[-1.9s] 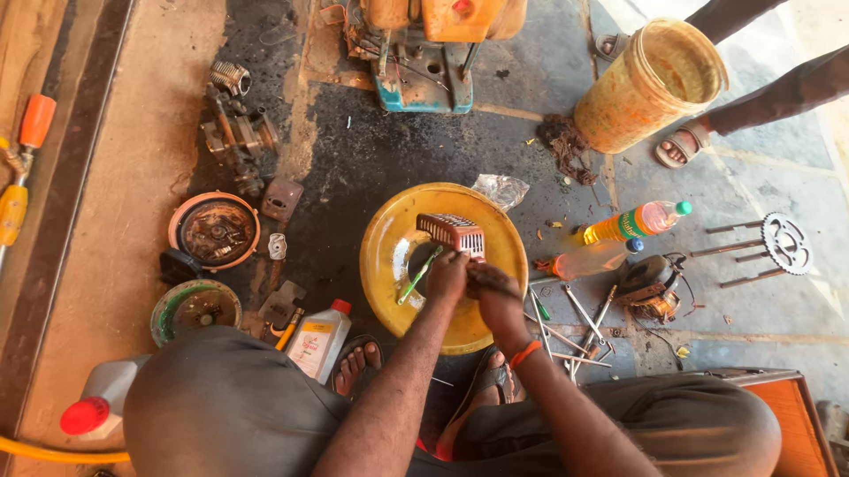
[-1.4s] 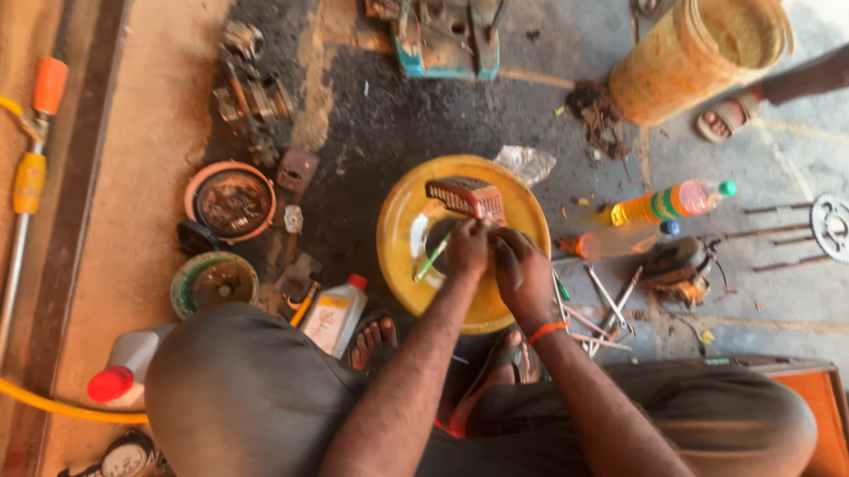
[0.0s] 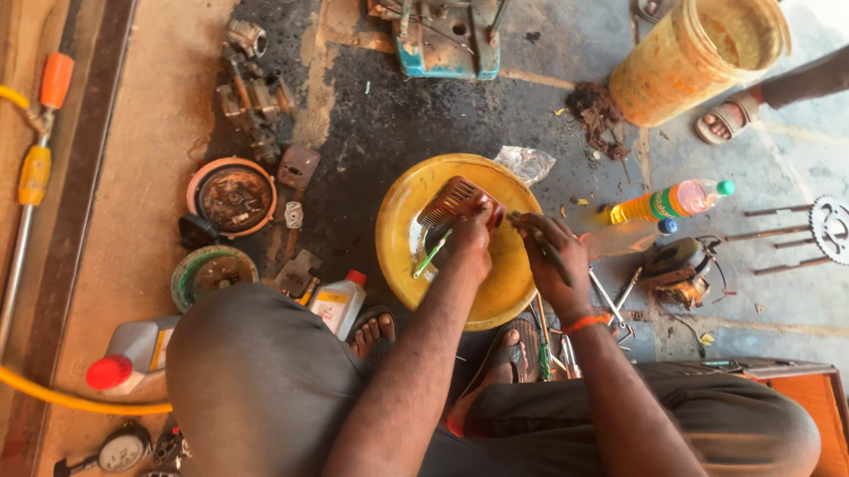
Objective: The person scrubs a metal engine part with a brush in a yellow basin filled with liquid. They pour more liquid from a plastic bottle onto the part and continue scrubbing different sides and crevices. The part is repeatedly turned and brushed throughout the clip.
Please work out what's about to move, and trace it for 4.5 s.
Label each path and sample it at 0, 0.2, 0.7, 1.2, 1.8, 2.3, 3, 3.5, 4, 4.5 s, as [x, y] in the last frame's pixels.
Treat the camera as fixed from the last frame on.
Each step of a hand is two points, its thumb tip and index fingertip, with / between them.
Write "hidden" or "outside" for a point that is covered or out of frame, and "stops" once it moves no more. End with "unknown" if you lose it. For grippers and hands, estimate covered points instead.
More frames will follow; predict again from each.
reddish vented engine cover: [459, 208] [458, 210] [457, 224] [461, 215] [478, 237] [482, 220] [467, 210] [467, 203] [459, 202] [458, 211]
dark-handled paintbrush: [541, 242] [516, 263] [511, 257] [500, 270] [518, 249] [489, 266] [503, 263] [485, 283] [466, 269] [500, 253]
left hand: [491, 202]/[491, 197] [487, 202]/[491, 200] [481, 207]/[486, 207] [479, 199]/[489, 204] [479, 210]/[484, 213] [458, 198]/[464, 206] [439, 194]/[454, 202] [434, 192]/[448, 203] [429, 187]/[439, 190] [437, 193]/[454, 203]
right hand: [515, 238]/[508, 223] [506, 249]/[495, 233] [504, 246]/[495, 228] [494, 249]/[490, 233] [515, 239]/[503, 220] [495, 256]/[485, 238] [491, 259]/[478, 240] [481, 260]/[471, 243] [465, 276]/[457, 270] [488, 249]/[476, 231]

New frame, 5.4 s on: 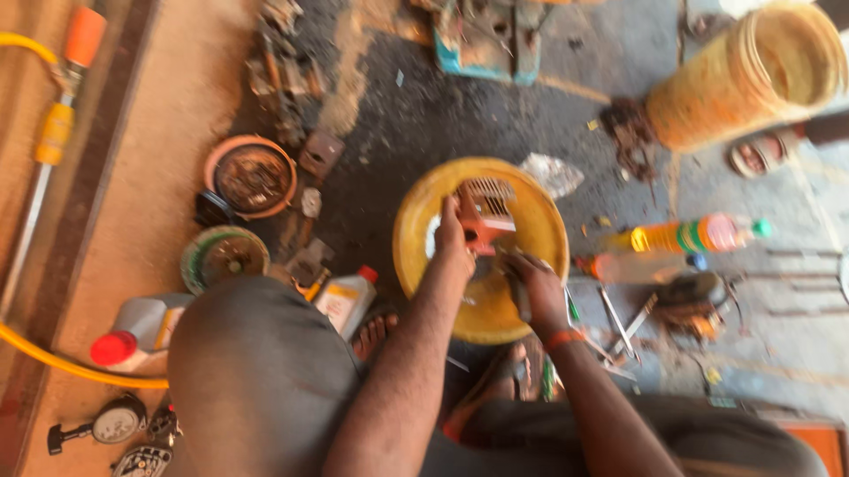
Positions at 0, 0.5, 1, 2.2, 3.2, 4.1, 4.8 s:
reddish vented engine cover: [487, 215] [482, 227] [476, 236] [478, 224] [484, 225] [485, 230] [532, 214]
dark-handled paintbrush: [515, 284] [495, 262] [533, 249] [524, 258] [520, 261] [548, 261] [574, 263]
left hand: [455, 197]/[471, 206] [463, 190]/[469, 202] [463, 198]/[476, 209] [467, 200]/[470, 210] [461, 201]/[470, 210] [464, 200]/[470, 215] [492, 221]/[501, 232]
right hand: [503, 273]/[498, 252] [492, 273]/[493, 257] [519, 246]/[519, 236] [524, 260]/[521, 243] [518, 260]/[515, 244] [525, 253]/[522, 249] [546, 228]/[529, 227]

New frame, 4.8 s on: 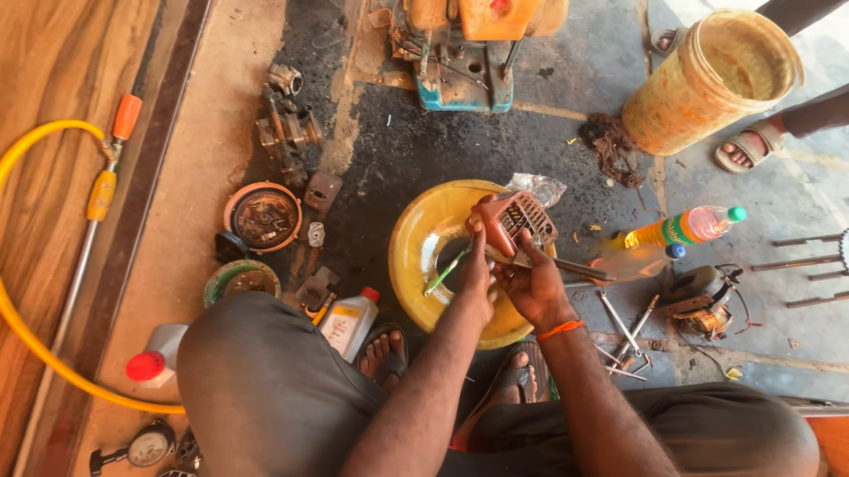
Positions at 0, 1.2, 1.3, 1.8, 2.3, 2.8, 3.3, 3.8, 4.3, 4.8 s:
reddish vented engine cover: [513, 223] [473, 252] [470, 253] [494, 262] [470, 280] [471, 276] [489, 254] [501, 261] [504, 266] [501, 271]
dark-handled paintbrush: [557, 264] [553, 261] [575, 245] [513, 280] [521, 282] [517, 281] [533, 269] [529, 277] [537, 264] [538, 273]
left hand: [476, 232]/[490, 244] [442, 223]/[481, 237] [448, 221]/[490, 241] [461, 234]/[503, 245] [474, 227]/[511, 256] [467, 231]/[508, 247] [455, 222]/[496, 223] [492, 236]/[514, 245] [496, 243]/[521, 240] [501, 244]/[527, 244]
right hand: [526, 234]/[512, 235] [514, 258]/[511, 260] [534, 245]/[530, 243] [496, 277]/[495, 269] [499, 277]/[496, 271] [496, 274]/[492, 268] [509, 260]/[511, 250] [508, 264]/[505, 254] [512, 259]/[508, 252] [513, 269]/[513, 262]

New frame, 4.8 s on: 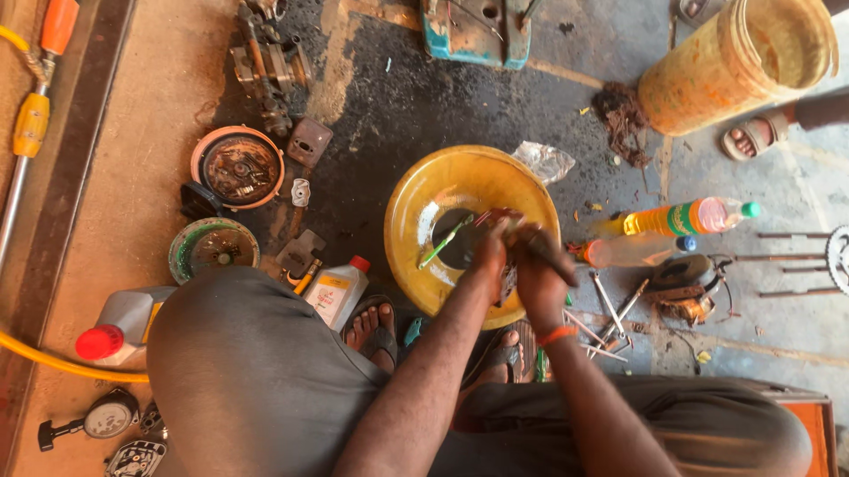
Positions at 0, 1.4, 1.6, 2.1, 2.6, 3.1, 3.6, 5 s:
reddish vented engine cover: [503, 246] [444, 185] [447, 182] [487, 189] [503, 202] [498, 201] [492, 200] [482, 240]
dark-handled paintbrush: [544, 253] [492, 214] stops
green toothbrush: [444, 242] hidden [452, 254] [546, 230] [540, 238] [529, 235] [526, 250] [510, 263]
left hand: [506, 218]/[533, 220] [426, 155]/[445, 156] [428, 157]/[447, 151] [482, 172]/[489, 158] [498, 188]/[517, 174] [493, 191]/[507, 181] [488, 190]/[502, 178] [467, 209]/[476, 213]
right hand: [520, 248]/[520, 240] [450, 269]/[450, 252] [446, 271]/[453, 270] [551, 258]/[534, 257] [529, 272]/[531, 265] [522, 278]/[523, 272] [537, 279]/[536, 278] [503, 269]/[505, 260]

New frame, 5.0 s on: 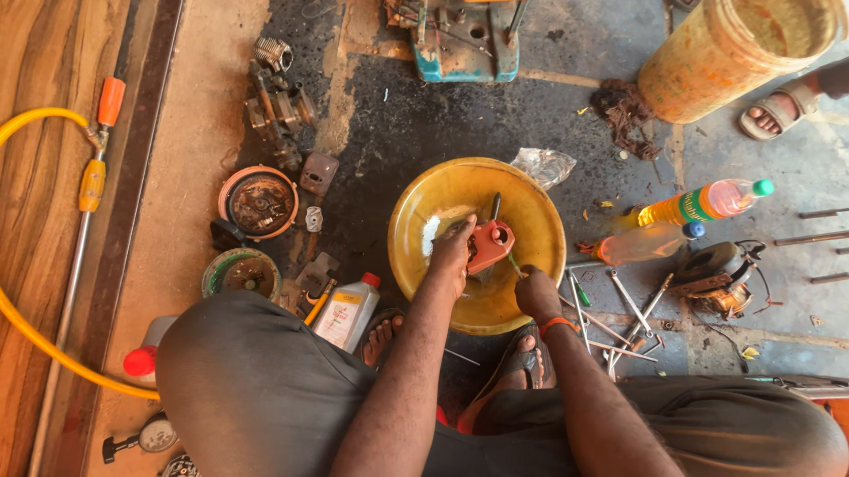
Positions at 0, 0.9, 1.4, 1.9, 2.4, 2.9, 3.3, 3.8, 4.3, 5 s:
reddish vented engine cover: [488, 246] [463, 226] [476, 230] [505, 246] [495, 255] [467, 246] [483, 259] [494, 262] [473, 252] [462, 241]
dark-handled paintbrush: [495, 209] [483, 232] [558, 219] [504, 264] [504, 273] [576, 259] [506, 314] [560, 267] [501, 262] [488, 265]
green toothbrush: [515, 265] [470, 290] stops
left hand: [469, 218]/[480, 221] [444, 206]/[451, 209] [454, 205]/[466, 206] [500, 221]/[510, 225] [510, 225]/[514, 234] [535, 241]/[518, 242] [506, 236]/[492, 242] [465, 209]/[481, 218] [415, 217]/[446, 223] [453, 209]/[423, 218]
right hand: [519, 275]/[521, 266] [486, 257]/[496, 252] [552, 218]/[543, 209] [508, 251]/[501, 236] [533, 256]/[524, 243] [545, 255]/[540, 248] [518, 286]/[508, 262] [539, 246]/[524, 248] [484, 276]/[499, 247] [488, 262]/[485, 259]

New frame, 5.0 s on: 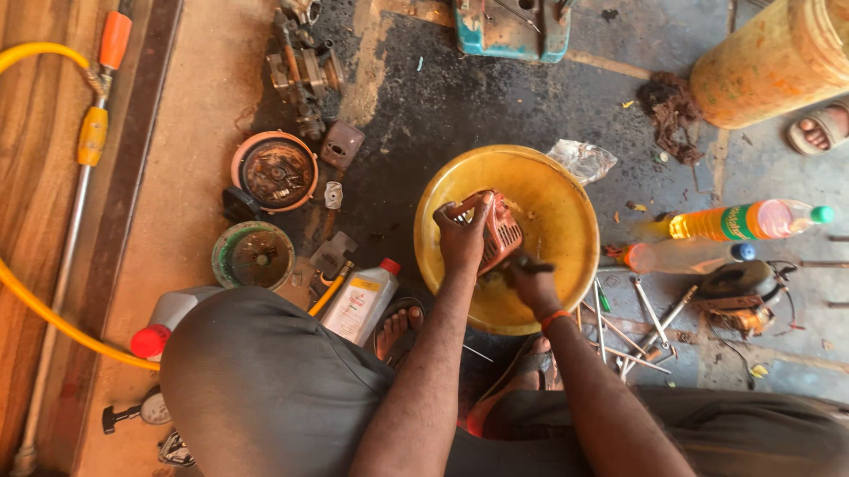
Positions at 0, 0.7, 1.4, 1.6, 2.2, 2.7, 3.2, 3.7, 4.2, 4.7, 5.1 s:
reddish vented engine cover: [491, 232] [500, 258] [502, 258] [487, 247] [506, 243] [500, 237] [509, 249] [514, 251] [507, 246] [496, 235] [493, 233]
dark-handled paintbrush: [529, 268] [571, 258] [593, 242] [562, 263] [545, 262] [620, 265] [547, 249] [555, 256] [549, 258] [542, 267] [538, 269]
left hand: [487, 197]/[450, 202] [529, 223]/[493, 223] [535, 226]/[510, 226] [525, 219]/[501, 220] [475, 190]/[482, 198] [458, 192]/[472, 190] [469, 206]/[476, 210] [472, 208]/[484, 208] [459, 203]/[476, 199] [445, 200]/[460, 211] [442, 198]/[457, 207]
right hand: [511, 254]/[507, 250] [537, 246]/[538, 238] [554, 246]/[554, 244] [548, 259]/[547, 256] [523, 260]/[527, 251] [562, 253]/[559, 244] [535, 264]/[530, 254] [539, 270]/[532, 253] [536, 276]/[529, 262] [530, 278]/[523, 270] [525, 277]/[517, 270]

